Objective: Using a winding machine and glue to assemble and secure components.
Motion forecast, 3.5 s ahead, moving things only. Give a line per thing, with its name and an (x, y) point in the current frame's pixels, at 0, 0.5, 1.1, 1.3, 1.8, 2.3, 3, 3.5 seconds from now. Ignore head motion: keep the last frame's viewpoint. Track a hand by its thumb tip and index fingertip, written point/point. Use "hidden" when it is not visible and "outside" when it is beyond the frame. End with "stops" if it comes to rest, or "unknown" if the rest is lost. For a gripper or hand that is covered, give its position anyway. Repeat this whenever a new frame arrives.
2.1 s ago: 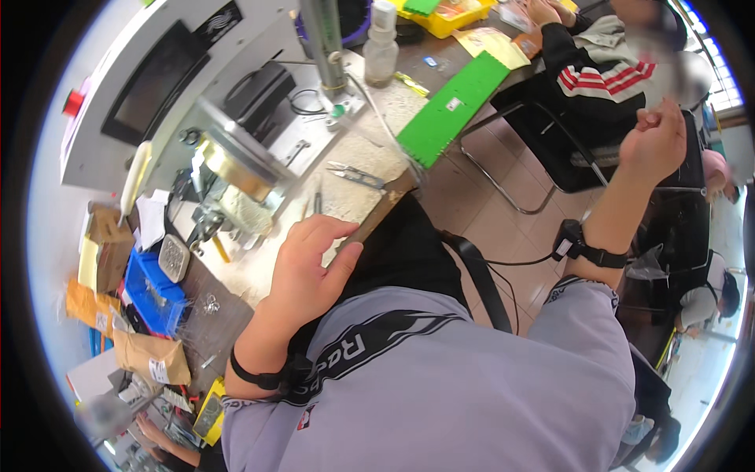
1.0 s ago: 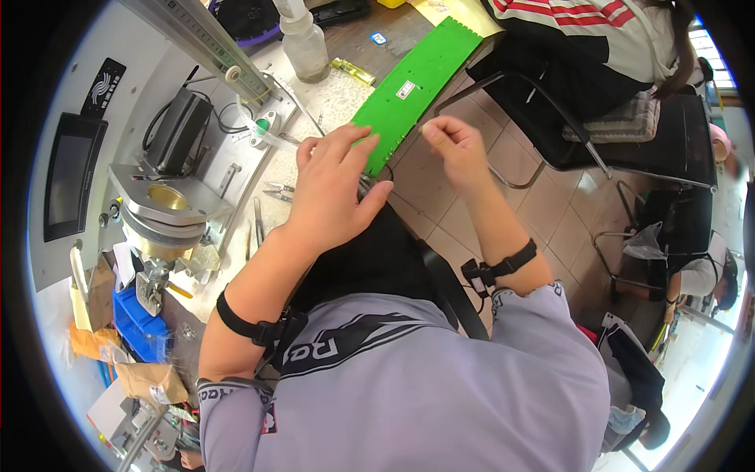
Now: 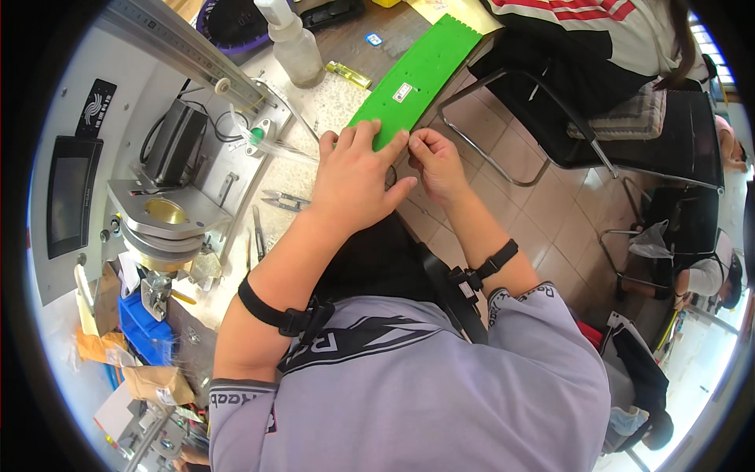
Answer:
left hand: (407, 182)/(402, 134) (399, 178)/(400, 130) (372, 189)/(359, 135) (253, 321)/(164, 252) unknown
right hand: (410, 138)/(408, 142) (406, 138)/(405, 141) (430, 169)/(432, 160) (433, 240)/(438, 243) unknown

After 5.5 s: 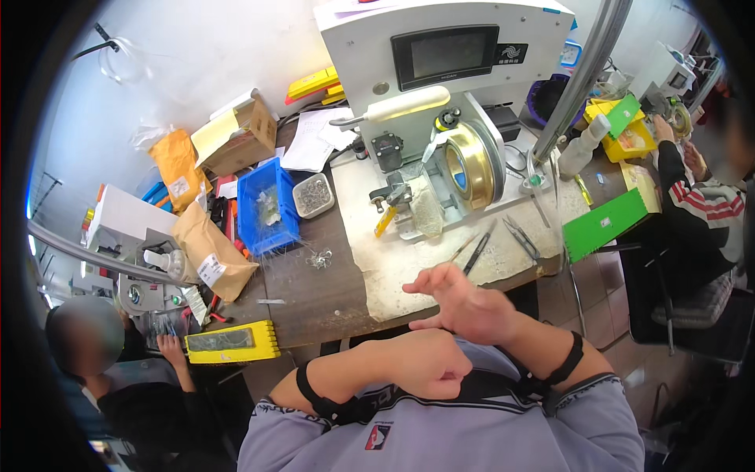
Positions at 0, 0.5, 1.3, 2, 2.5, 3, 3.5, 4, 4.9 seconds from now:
left hand: (452, 386)/(440, 385) (436, 365)/(442, 359) (417, 360)/(424, 319) (400, 335)/(391, 301) (401, 295)/(404, 281) (360, 281)/(364, 275) (325, 304)/(323, 299) (320, 285)/(320, 279) (331, 264)/(331, 260)
right hand: (476, 297)/(431, 279) (545, 370)/(481, 328) (446, 359)/(444, 323) (454, 301)/(448, 248) (565, 217)/(561, 195) (438, 295)/(433, 281) (377, 319)/(382, 311) (359, 291)/(350, 267) (351, 288)/(341, 264)

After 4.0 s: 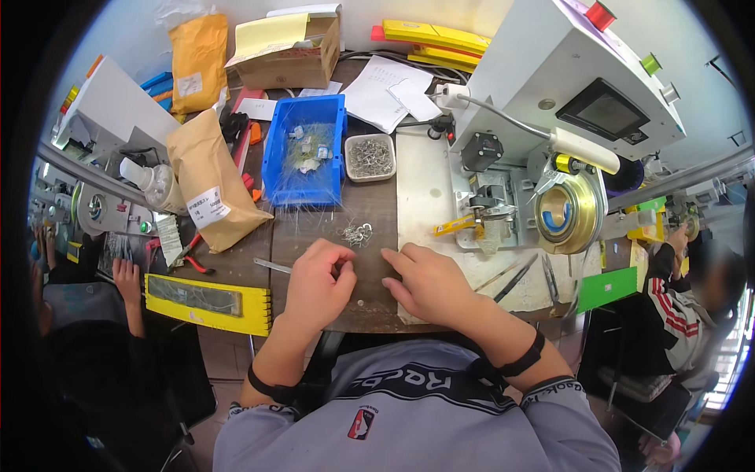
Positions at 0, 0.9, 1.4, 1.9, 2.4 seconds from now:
small silver fishing hook: hidden hidden hidden (361, 242) (409, 280)
left hand: (347, 265)/(350, 257) (362, 241)/(363, 236) (365, 242)/(374, 232) (359, 251)/(359, 245) (405, 283)/(401, 280)
right hand: (390, 284)/(387, 253) (378, 275)/(372, 245) (381, 273)/(373, 245) (386, 273)/(379, 256) (416, 286)/(417, 284)

